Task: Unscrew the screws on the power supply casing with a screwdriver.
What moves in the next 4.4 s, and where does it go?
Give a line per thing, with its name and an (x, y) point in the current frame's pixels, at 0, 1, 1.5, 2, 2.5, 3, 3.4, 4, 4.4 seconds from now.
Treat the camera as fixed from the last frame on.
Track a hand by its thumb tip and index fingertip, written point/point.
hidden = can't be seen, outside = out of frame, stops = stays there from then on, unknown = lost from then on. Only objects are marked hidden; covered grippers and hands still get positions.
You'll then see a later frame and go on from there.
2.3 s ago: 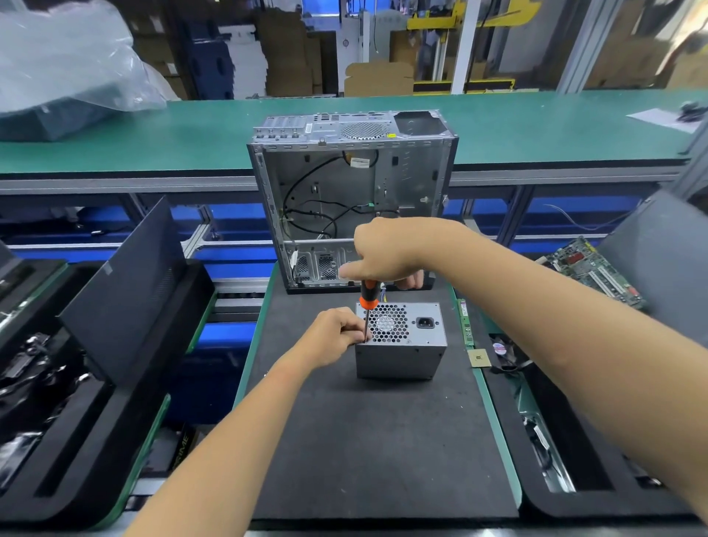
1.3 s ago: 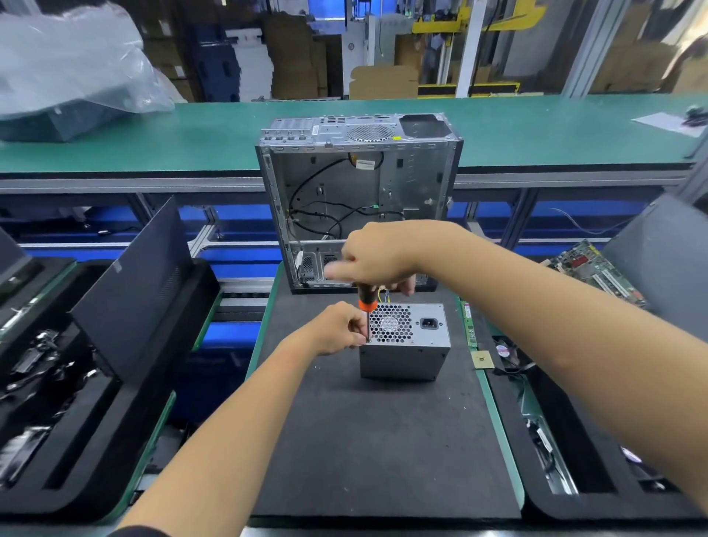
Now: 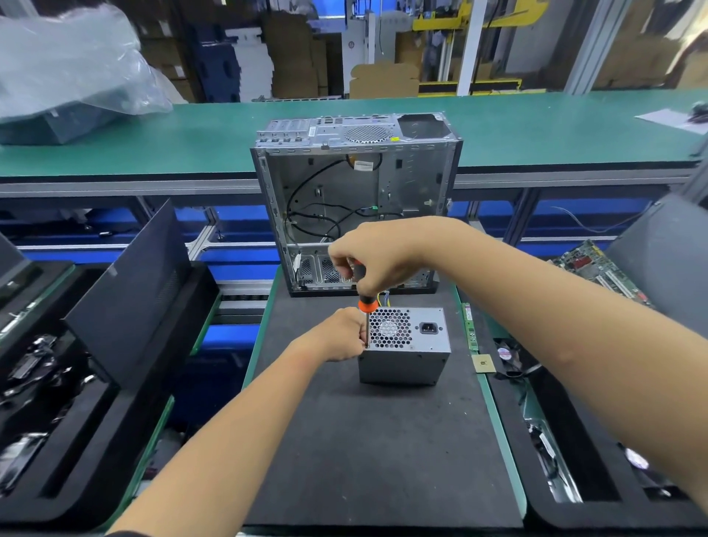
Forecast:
orange and black screwdriver: (367, 303) (372, 301) (377, 300) (379, 302) (384, 306) (407, 304) (378, 288) (305, 319) (307, 317)
left hand: (352, 340)/(358, 344) (351, 341)/(358, 345) (355, 341)/(361, 345) (368, 350)/(366, 348) (366, 346)/(365, 347) (370, 342)/(363, 343) (317, 325)/(324, 321) (263, 366)/(271, 367) (274, 368)/(280, 369)
right hand: (363, 284)/(353, 275) (370, 283)/(362, 276) (382, 287)/(371, 281) (391, 283)/(372, 283) (378, 284)/(381, 282) (425, 296)/(426, 287) (398, 296)/(401, 292) (312, 339)/(321, 323) (314, 336)/(322, 322)

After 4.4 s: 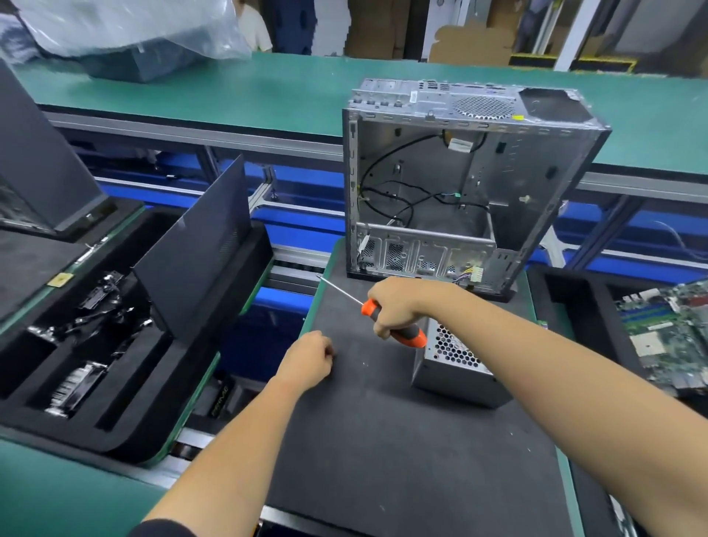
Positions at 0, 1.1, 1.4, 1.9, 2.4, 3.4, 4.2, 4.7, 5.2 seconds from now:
orange and black screwdriver: (373, 310) (567, 332) (546, 334) (543, 334) (534, 337) (532, 346) (538, 345) (541, 341) (541, 336)
left hand: (325, 352)/(330, 354) (510, 377)/(497, 378) (475, 362)/(485, 368) (485, 364)/(490, 368) (483, 367)/(490, 369) (481, 369)/(487, 371) (478, 367)/(485, 370) (475, 364)/(486, 368) (472, 362)/(485, 368)
right hand: (378, 333)/(387, 318) (569, 303)/(575, 302) (551, 306)/(560, 305) (541, 307)/(553, 304) (539, 326)/(531, 312) (514, 291)/(543, 309) (530, 331)/(534, 313) (523, 290)/(551, 303) (518, 286)/(554, 301)

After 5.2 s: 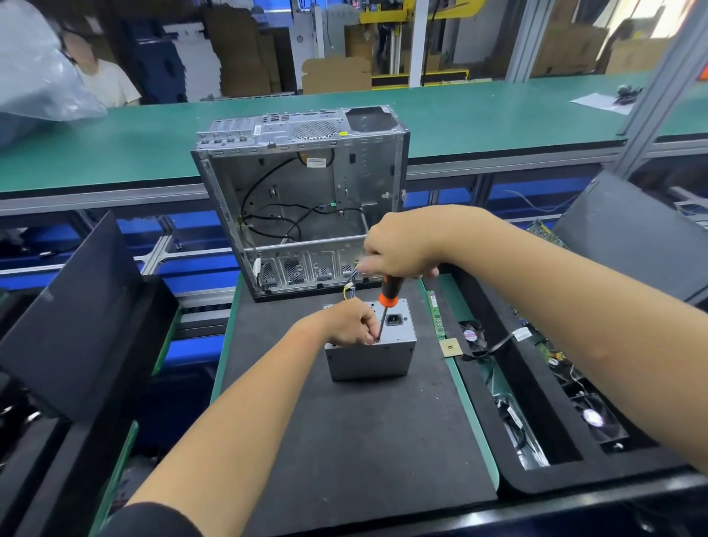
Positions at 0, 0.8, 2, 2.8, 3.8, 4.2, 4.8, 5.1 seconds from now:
orange and black screwdriver: (388, 297) (386, 295) (391, 297) (354, 290) (293, 312) (292, 305) (393, 260) (391, 275)
small silver screw: (378, 340) (379, 341) (379, 338) (302, 299) hidden hidden hidden hidden
left hand: (363, 338)/(371, 339) (376, 346)/(376, 335) (381, 341)/(379, 334) (302, 312)/(292, 308) (236, 380)/(246, 377) (270, 317)/(255, 301) (393, 306)/(392, 310) (377, 314)/(381, 314)
right hand: (359, 263)/(391, 267) (385, 284)/(379, 269) (370, 270)/(386, 267) (352, 288)/(386, 289) (291, 312)/(317, 304) (290, 306)/(316, 298) (383, 239)/(399, 230) (381, 251)/(397, 240)

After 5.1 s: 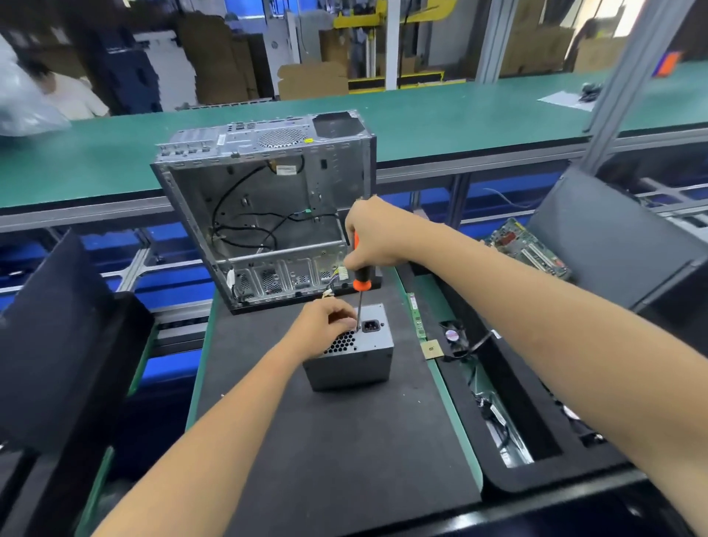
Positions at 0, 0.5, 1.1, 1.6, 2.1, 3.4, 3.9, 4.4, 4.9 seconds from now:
right hand: (350, 258)/(366, 246) (346, 257)/(361, 241) (345, 254)/(364, 247) (342, 257)/(362, 246) (339, 271)/(361, 266) (344, 245)/(368, 247) (338, 239)/(365, 248) (343, 246)/(355, 251) (338, 250)/(357, 252)

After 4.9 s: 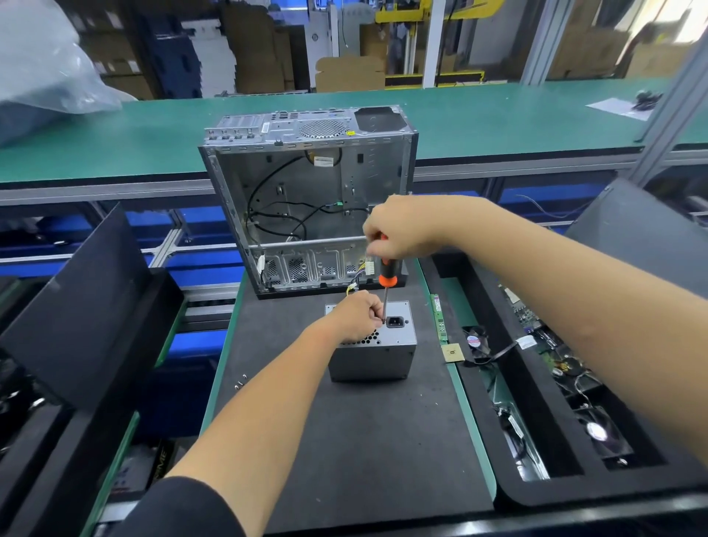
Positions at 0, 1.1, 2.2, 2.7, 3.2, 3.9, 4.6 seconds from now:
orange and black screwdriver: (388, 277) (394, 278) (390, 279) (391, 279) (392, 280) (390, 277) (403, 287)
right hand: (373, 244)/(392, 248) (369, 252)/(394, 248) (399, 259)/(379, 256) (376, 263)/(384, 257) (364, 244)/(394, 250) (402, 250)/(378, 255) (394, 273)/(407, 258)

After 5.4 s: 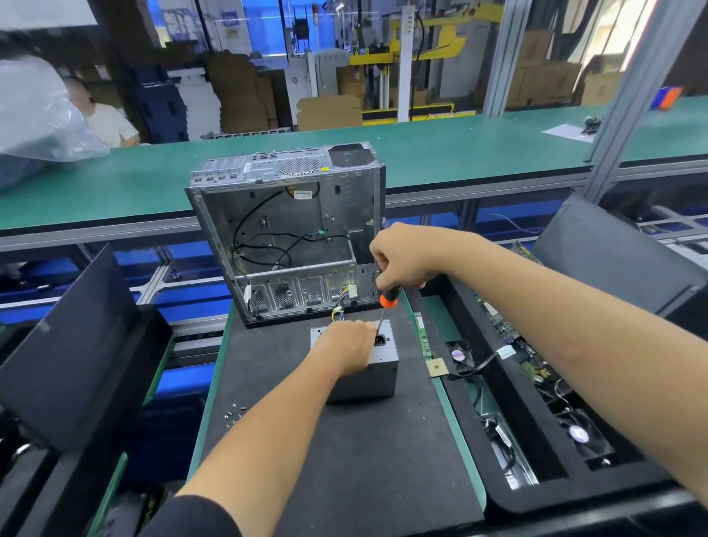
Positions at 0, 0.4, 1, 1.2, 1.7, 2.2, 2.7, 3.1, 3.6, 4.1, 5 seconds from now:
orange and black screwdriver: (389, 299) (370, 283) (276, 332) (270, 335) (271, 333) (274, 324) (363, 280) (399, 292) (394, 294) (392, 296) (380, 298)
left hand: (357, 336)/(361, 334) (334, 321)/(334, 326) (226, 389)/(239, 389) (230, 397)/(244, 396) (239, 397)/(244, 395) (239, 388)/(242, 383) (360, 320)/(346, 336) (383, 339)/(390, 338) (383, 336)/(388, 336) (383, 335)/(387, 335) (379, 338)/(385, 341)
right hand: (383, 279)/(395, 273) (371, 263)/(380, 261) (288, 334)/(294, 328) (281, 339)/(282, 330) (277, 337)/(285, 327) (285, 325)/(291, 317) (357, 262)/(363, 258) (394, 270)/(406, 274) (388, 271)/(400, 274) (395, 283)/(388, 284) (379, 292)/(365, 279)

